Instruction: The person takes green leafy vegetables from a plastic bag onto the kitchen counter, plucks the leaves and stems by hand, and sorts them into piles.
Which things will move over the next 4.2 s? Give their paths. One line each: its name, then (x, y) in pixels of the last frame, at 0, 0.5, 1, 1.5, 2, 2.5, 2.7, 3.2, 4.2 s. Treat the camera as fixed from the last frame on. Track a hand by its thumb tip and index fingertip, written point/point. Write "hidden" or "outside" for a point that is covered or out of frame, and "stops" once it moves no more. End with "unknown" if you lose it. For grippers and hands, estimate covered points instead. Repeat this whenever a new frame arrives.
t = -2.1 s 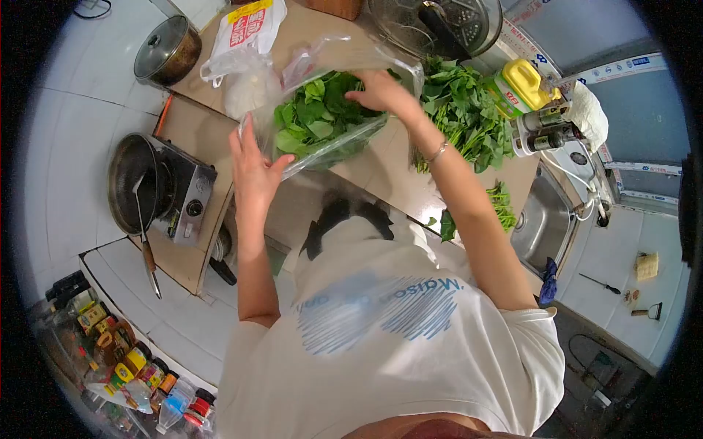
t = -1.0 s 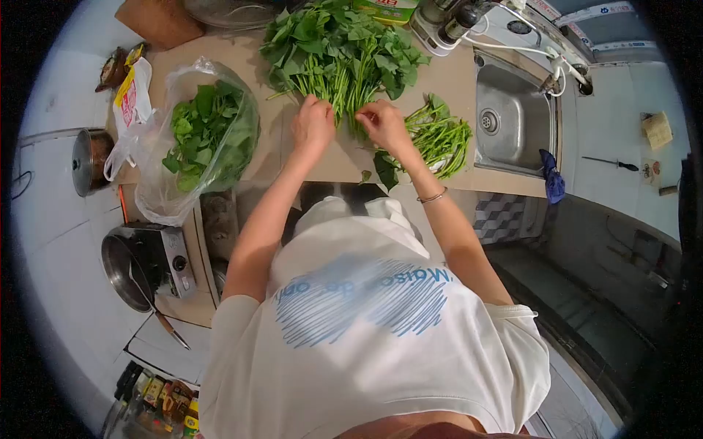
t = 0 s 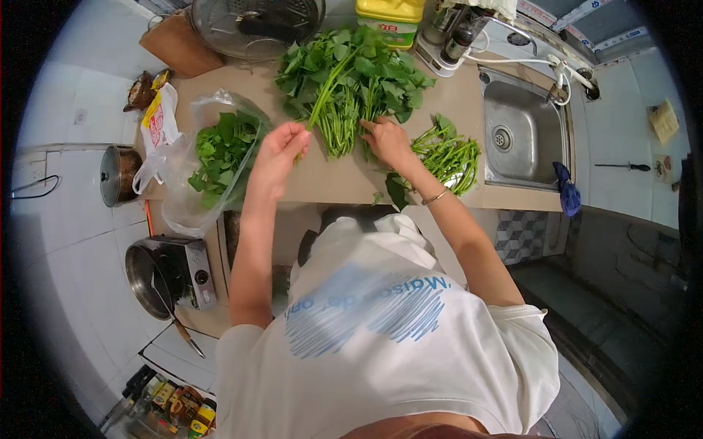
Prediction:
leafy green stalk: (326, 92) (319, 99) (314, 107) (319, 101) (326, 115) (332, 113) (325, 107) (318, 105) (329, 116)
handful of plucked leaves: hidden hidden hidden (368, 180) (394, 114) (386, 106) (369, 128) (332, 180) (423, 78)
left hand: (309, 133)/(308, 137) (305, 154)/(303, 154) (313, 162)/(313, 159) (325, 161)/(324, 155) (324, 163)/(320, 155) (323, 157)/(317, 157) (320, 155)/(313, 158) (310, 154)/(307, 158) (318, 166)/(312, 169)
right hand: (366, 136)/(364, 122) (346, 114)/(345, 107) (329, 122)/(328, 113) (328, 120)/(327, 124) (436, 73)/(431, 70) (341, 152)/(333, 143) (333, 151)/(329, 143) (341, 118)/(340, 121) (355, 110)/(351, 101)

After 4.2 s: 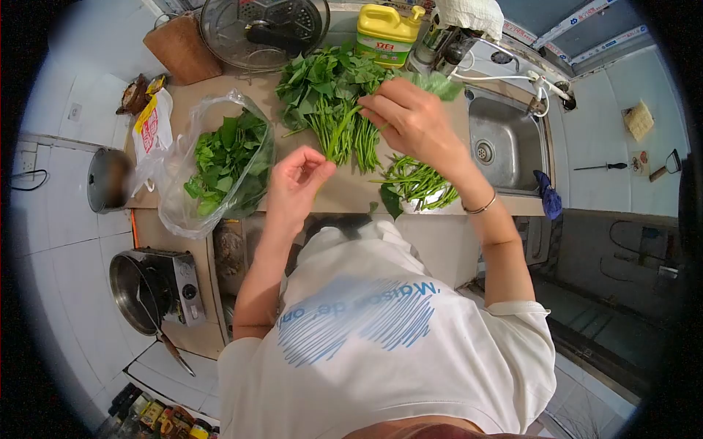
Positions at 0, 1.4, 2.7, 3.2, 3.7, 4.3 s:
handful of plucked leaves: (434, 88) (440, 132) hidden hidden hidden hidden
left hand: (334, 165)/(327, 169) (360, 182)/(360, 165) (221, 171)/(208, 157) (328, 148)/(322, 149) (314, 143)/(307, 145) (324, 132)/(329, 131)
right hand: (373, 113)/(371, 105) (463, 102)/(452, 102) (296, 157)/(297, 156) (395, 155)/(394, 160) (372, 147)/(372, 149) (352, 114)/(345, 120)

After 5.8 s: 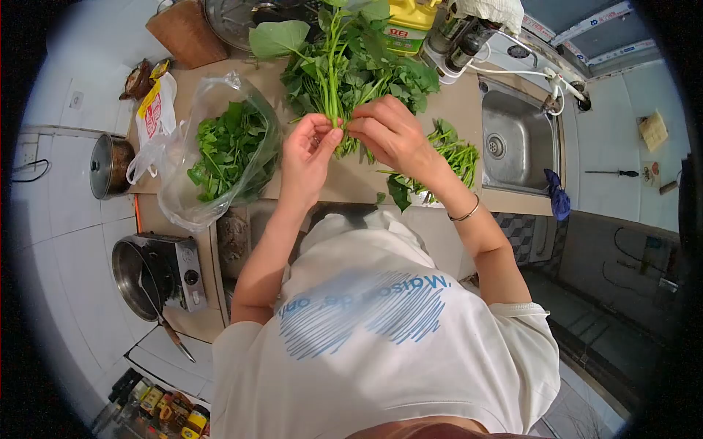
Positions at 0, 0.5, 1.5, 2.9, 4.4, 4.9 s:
leafy green stalk: (333, 71) (326, 68) (329, 68) (317, 72) (324, 71) (350, 79)
handful of plucked leaves: hidden (422, 125) (439, 113) (418, 108) (428, 91) (465, 110)
left hand: (340, 130)/(338, 123) (336, 127)/(331, 121) (331, 132)/(325, 127) (310, 135)/(303, 134) (322, 140)/(314, 143) (333, 145)/(326, 146)
right hand: (359, 135)/(356, 124) (354, 135)/(359, 125) (449, 70)/(443, 61) (497, 61)/(482, 59) (513, 60)/(496, 59) (393, 65)/(387, 53)

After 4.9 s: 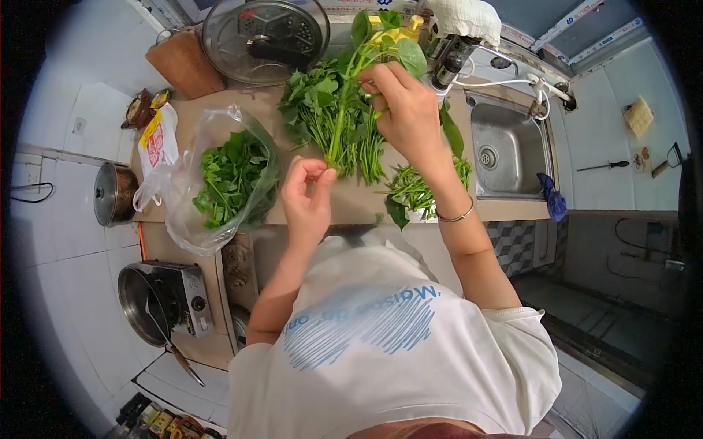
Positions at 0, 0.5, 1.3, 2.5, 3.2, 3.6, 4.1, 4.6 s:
leafy green stalk: (343, 108) (333, 105) (346, 106) (366, 124) (369, 122) (363, 127) (365, 133) (369, 138)
handful of plucked leaves: (448, 127) (374, 115) (372, 187) (481, 106) (416, 132) (450, 122) (457, 99) (409, 156)
left hand: (331, 169)/(325, 170) (326, 167)/(321, 171) (331, 166)/(327, 165) (327, 178)/(325, 174) (338, 173)/(346, 173) (319, 175)/(318, 161) (309, 180)/(321, 158) (329, 174)/(347, 159)
right hand: (380, 92)/(374, 82) (359, 113)/(358, 103) (349, 119)/(352, 126) (420, 99)/(410, 87) (400, 103)/(401, 97) (454, 84)/(453, 81) (407, 118)/(405, 107) (406, 108)/(409, 110)

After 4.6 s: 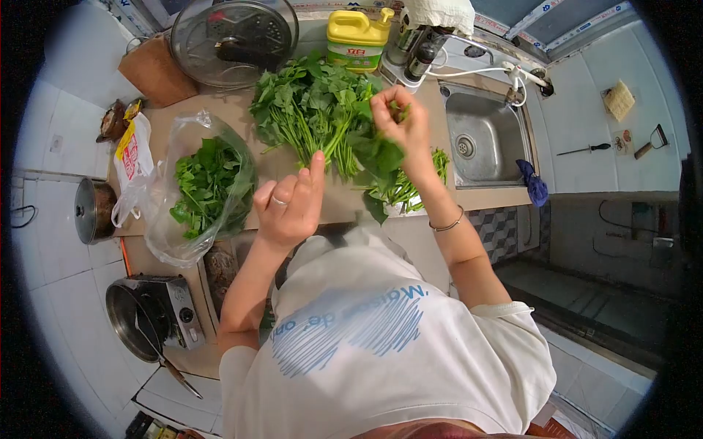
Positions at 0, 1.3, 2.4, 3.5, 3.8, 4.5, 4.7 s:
clear plastic bag of leaves: (201, 187) (201, 187) (185, 193) (192, 196) (196, 185) (201, 190) (201, 190)
handful of plucked leaves: (382, 151) (457, 124) (199, 184) hidden hidden hidden hidden
left hand: (300, 176)/(318, 160) (344, 190)/(339, 181) (185, 249)/(144, 234) (177, 205)/(171, 195) (237, 190)/(231, 154) (219, 182)/(200, 156) (218, 165)/(205, 145)
right hand: (377, 103)/(380, 104) (481, 102)/(480, 100) (189, 179)/(194, 169) (179, 154)/(172, 158) (202, 122)/(200, 119) (271, 90)/(274, 87) (341, 118)/(348, 118)

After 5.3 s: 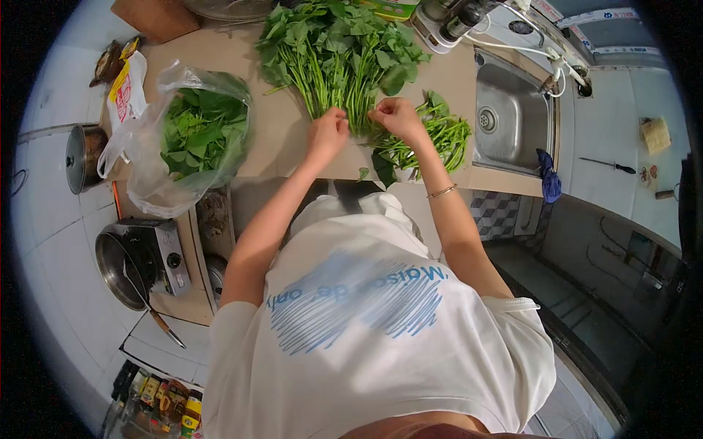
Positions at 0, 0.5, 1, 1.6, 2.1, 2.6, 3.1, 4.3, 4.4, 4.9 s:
leafy green stalk: hidden hidden hidden (343, 76) (315, 70) (282, 33) (304, 37) (326, 47) (326, 47) (340, 33)
plucked leaf with stem: hidden hidden hidden hidden hidden hidden hidden (472, 103) (454, 137) (343, 197)
left hand: (347, 120)/(343, 116) (350, 125)/(341, 108) (335, 112)/(327, 109) (331, 100)/(332, 102) (277, 143)/(277, 143) (272, 143)/(273, 142) (290, 145)/(290, 139) (308, 131)/(306, 129) (309, 132)/(307, 130) (316, 130)/(316, 114)
right hand: (368, 113)/(378, 117) (393, 110)/(396, 118) (410, 118)/(418, 122) (341, 108)/(361, 107) (343, 107)/(360, 104) (342, 95)/(357, 96) (429, 65)/(421, 58) (341, 141)/(332, 125) (344, 138)/(330, 125) (326, 128)/(326, 117)

